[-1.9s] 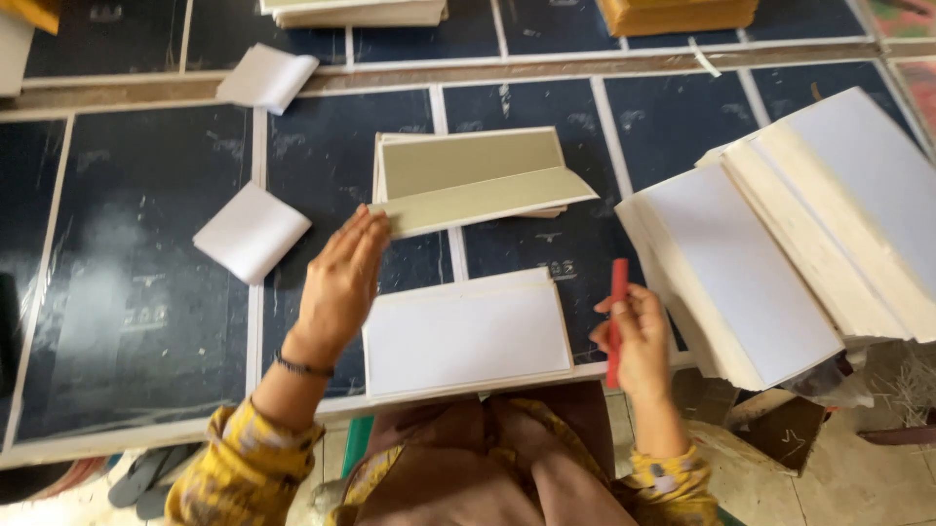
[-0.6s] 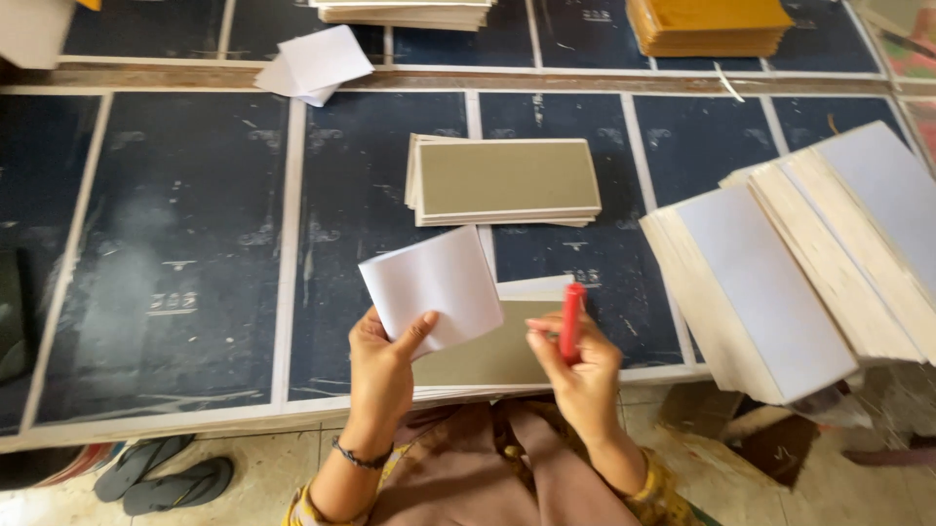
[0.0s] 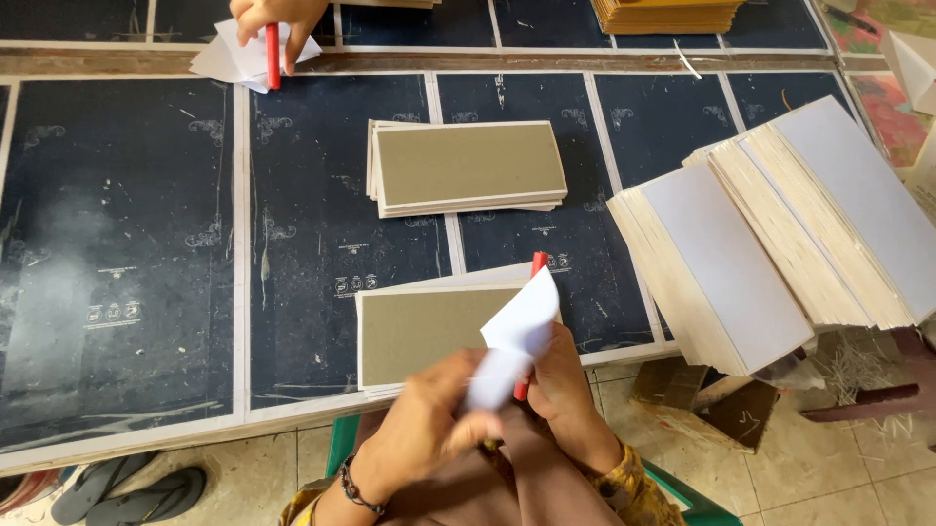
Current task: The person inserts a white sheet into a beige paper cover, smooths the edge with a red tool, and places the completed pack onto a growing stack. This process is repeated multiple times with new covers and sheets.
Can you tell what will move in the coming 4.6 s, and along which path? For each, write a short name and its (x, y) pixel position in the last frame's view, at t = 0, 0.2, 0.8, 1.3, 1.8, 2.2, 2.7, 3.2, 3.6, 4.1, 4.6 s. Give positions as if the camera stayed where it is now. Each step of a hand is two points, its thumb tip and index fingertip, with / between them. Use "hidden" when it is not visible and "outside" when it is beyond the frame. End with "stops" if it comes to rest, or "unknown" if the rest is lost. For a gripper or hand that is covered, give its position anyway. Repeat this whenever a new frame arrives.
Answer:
red smoothing tool: (532, 314) (529, 281) (599, 336) (593, 336) (584, 321) (576, 326) (569, 327) (409, 315) (435, 289) (500, 308) (548, 336)
white paper sheet: (515, 336) (552, 361) (470, 330) (467, 331) (455, 334) (452, 337) (463, 330) stops
left hand: (497, 428)/(501, 369) (483, 352)/(479, 337) (365, 362)/(360, 365) (367, 365)/(358, 362) (361, 365)/(358, 365) (359, 371)/(342, 344) (447, 380)/(423, 306) (398, 376)/(386, 312) (377, 377)/(376, 319) stops
right hand: (512, 338)/(530, 358) (514, 337)/(524, 348) (570, 346)/(577, 344) (564, 348)/(572, 345) (556, 352)/(565, 356) (552, 353)/(572, 352) (556, 355)/(559, 340) (429, 347)/(415, 314) (446, 323)/(442, 282) (509, 339)/(503, 288) (549, 366)/(554, 334)

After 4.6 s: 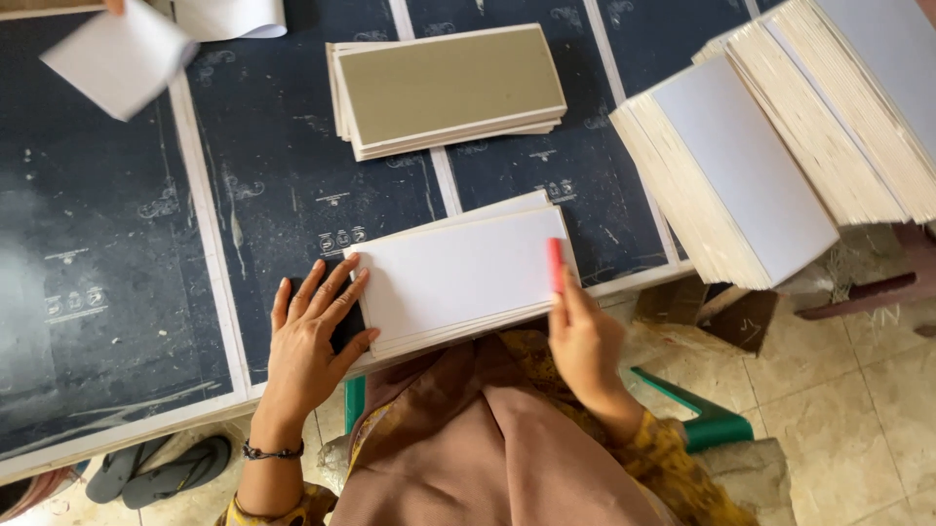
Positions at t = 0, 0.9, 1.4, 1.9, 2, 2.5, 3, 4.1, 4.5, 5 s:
red smoothing tool: (556, 269) (575, 210) (578, 208) (606, 235) (628, 230) (572, 236) (602, 226) (537, 239) (528, 286) (527, 234)
beige paper cover: (450, 85) (453, 82) (451, 92) (477, 66) (499, 114) (466, 280) stops
white paper sheet: hidden hidden (186, 54) (186, 54) (186, 54) (186, 54) (171, 55) (435, 242) (516, 265) (552, 318)
left hand: (381, 334)/(370, 272) (377, 156)/(370, 126) (376, 171)/(366, 129) (325, 113)/(336, 100) (349, 189)/(360, 164) (385, 338)/(359, 290) (268, 58)/(248, 33) (424, 287)/(365, 280) (496, 328)/(467, 313) (481, 300)/(474, 294)
right hand: (559, 301)/(562, 266) (578, 236)/(582, 210) (582, 234)/(586, 210) (607, 225)/(606, 206) (638, 220)/(629, 212) (562, 258)/(563, 253) (575, 243)/(572, 244) (491, 262)/(497, 258) (504, 284)/(516, 302) (520, 282)/(527, 290)

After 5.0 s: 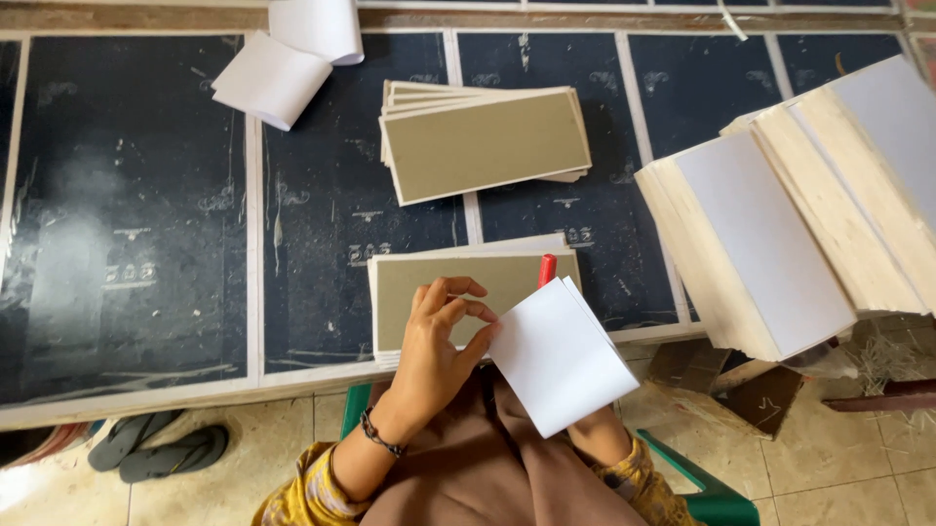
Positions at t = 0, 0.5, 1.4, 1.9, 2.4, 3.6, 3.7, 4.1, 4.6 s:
red smoothing tool: (547, 273) (604, 311) (616, 316) (614, 316) (606, 302) (455, 277) (532, 269) (415, 310) (389, 269)
white paper sheet: (560, 355) (479, 293) (478, 303) stops
left hand: (494, 327)/(489, 320) (370, 316)/(367, 319) (376, 331)/(370, 327) (375, 334)/(366, 331) (535, 376)/(525, 296) (395, 325)/(369, 256) (399, 319)/(383, 260) (399, 309)/(388, 263) (370, 295)/(379, 269)
right hand: (534, 318)/(540, 326) (574, 321)/(580, 320) (582, 321)/(591, 320) (576, 326)/(586, 329) (579, 330)/(589, 311) (464, 304)/(450, 262) (533, 295)/(529, 258) (432, 344)/(425, 308) (406, 311)/(396, 272)

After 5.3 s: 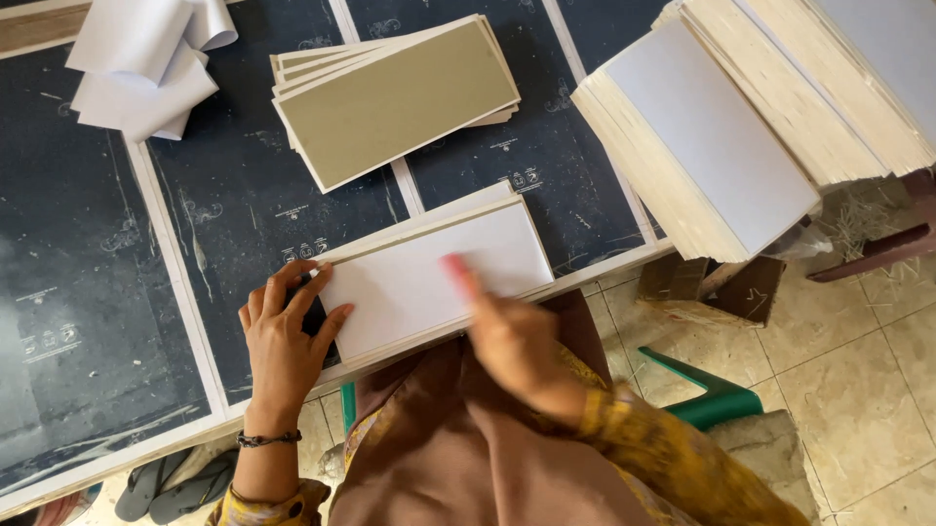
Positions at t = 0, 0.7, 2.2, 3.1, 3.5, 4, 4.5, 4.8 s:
red smoothing tool: (461, 278) (540, 186) (576, 225) (580, 229) (488, 237) (499, 221) (587, 263) (583, 266)
beige paper cover: (396, 102) (410, 108) (435, 283) (435, 283) (435, 283) (435, 283) hidden hidden
white paper sheet: hidden (149, 135) (149, 135) (172, 184) (371, 263) (525, 308) (439, 276) (439, 282)
white paper sheet: (129, 37) (129, 37) outside (6, 148) stops
left hand: (350, 307)/(328, 272) (327, 169)/(320, 142) outside (174, 233)/(163, 222) (367, 284)/(358, 285) (454, 309)/(439, 291) (329, 334)/(326, 338) (334, 339)/(329, 344)
right hand: (482, 308)/(457, 258) (558, 208)/(550, 187) (549, 241)/(544, 232) (551, 244)/(547, 233) (457, 271)/(464, 254) (489, 271)/(498, 268) (550, 274)/(561, 268) (547, 276)/(558, 271)

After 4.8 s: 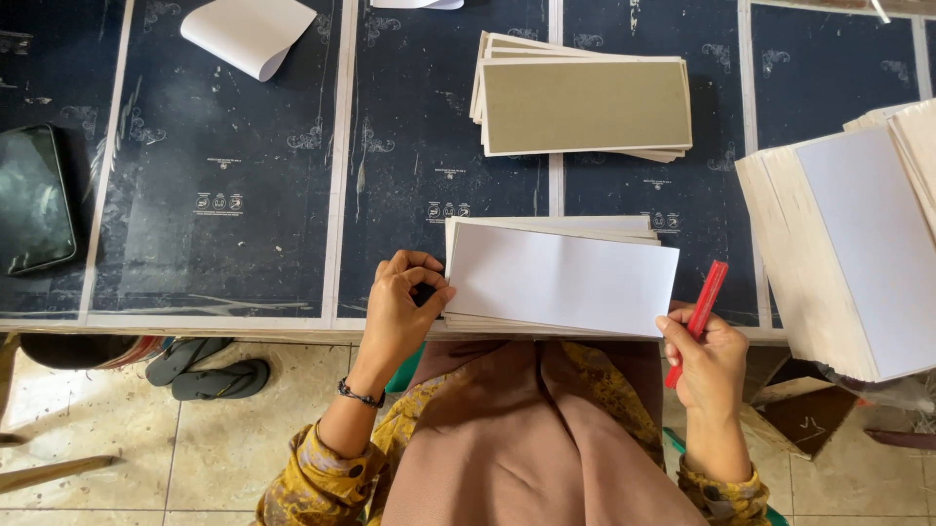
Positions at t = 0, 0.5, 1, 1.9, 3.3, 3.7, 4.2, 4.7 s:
red smoothing tool: (698, 320) (687, 317) (691, 306) (675, 272) (539, 280) (520, 253) (668, 233) (690, 270)
white paper sheet: (560, 281) (542, 281) (540, 281) (560, 271) stops
left hand: (448, 293)/(442, 296) (443, 292)/(438, 290) (443, 293)/(438, 291) (499, 294)/(473, 230) (479, 280)/(468, 222) (481, 281)/(468, 221) (513, 181)/(509, 142) (506, 150)/(506, 132)
right hand: (656, 315)/(668, 315) (647, 321)/(658, 324) (649, 317)/(660, 323) (674, 303)/(685, 274) (542, 314)/(533, 260) (530, 296)/(526, 257) (666, 259)/(673, 238) (695, 257)/(704, 234)

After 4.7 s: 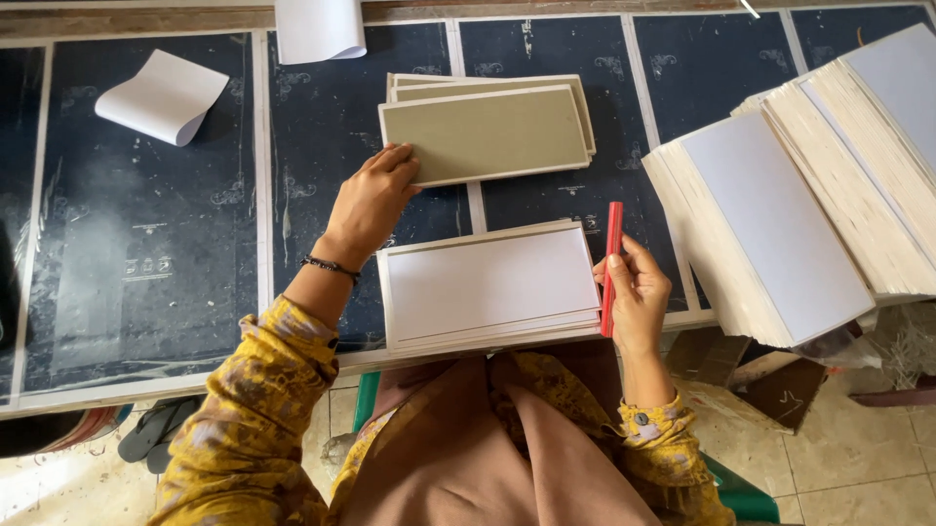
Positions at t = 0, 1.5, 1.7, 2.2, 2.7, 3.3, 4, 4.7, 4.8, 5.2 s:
red smoothing tool: (611, 269) (628, 275) (562, 290) (564, 265) (565, 288) (618, 287) (613, 287) (606, 272) (609, 270) (598, 250)
beige paper cover: (486, 136) (459, 280) (459, 280) (459, 280) (459, 280) hidden hidden hidden hidden hidden
white paper sheet: (162, 96) (263, 198) (384, 271) (526, 323) (504, 324) (473, 283) stops
left hand: (420, 182)/(418, 166) (272, 206)/(234, 196) (393, 283)/(363, 271) (526, 417)/(509, 359) (446, 316)/(438, 316) (376, 326)/(371, 327) (372, 328)/(372, 327) (522, 336)/(525, 297) (555, 342)/(526, 274) (396, 322)/(376, 266)
right hand: (613, 256)/(617, 234) (600, 286)/(599, 274) (526, 305)/(526, 292) (523, 328)/(531, 318) (528, 316)/(533, 313) (582, 291)/(590, 289) (577, 294)/(586, 296) (575, 296)/(575, 281) (577, 296)/(578, 278) (597, 275)/(603, 252)

